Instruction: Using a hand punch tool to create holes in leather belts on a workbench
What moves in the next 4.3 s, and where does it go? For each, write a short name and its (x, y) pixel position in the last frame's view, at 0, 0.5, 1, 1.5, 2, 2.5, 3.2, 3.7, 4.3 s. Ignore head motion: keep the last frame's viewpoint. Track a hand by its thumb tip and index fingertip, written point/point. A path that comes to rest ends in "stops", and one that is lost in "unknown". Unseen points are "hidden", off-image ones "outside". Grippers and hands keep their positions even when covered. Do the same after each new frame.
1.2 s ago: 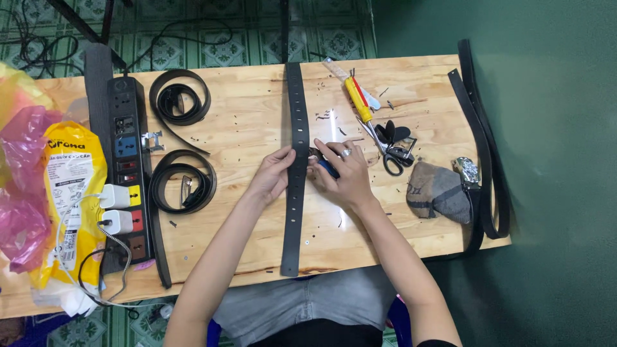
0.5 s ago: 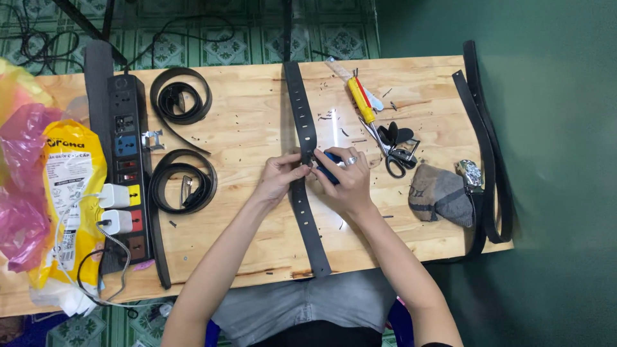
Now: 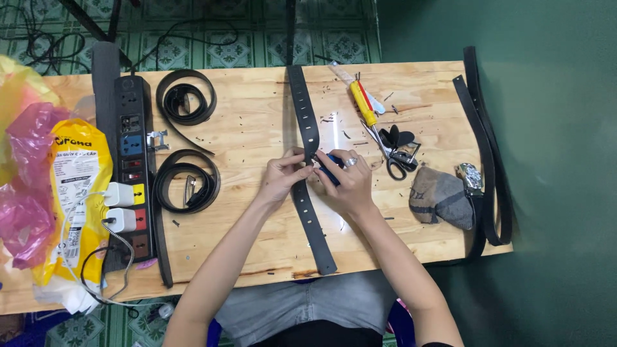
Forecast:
left hand: (314, 169)/(307, 151) (312, 160)/(311, 148) stops

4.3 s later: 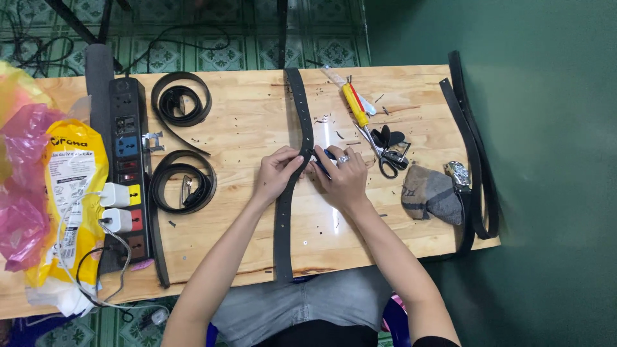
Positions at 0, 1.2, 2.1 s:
left hand: (304, 158)/(308, 151) (302, 155)/(306, 147) (299, 154)/(299, 140)

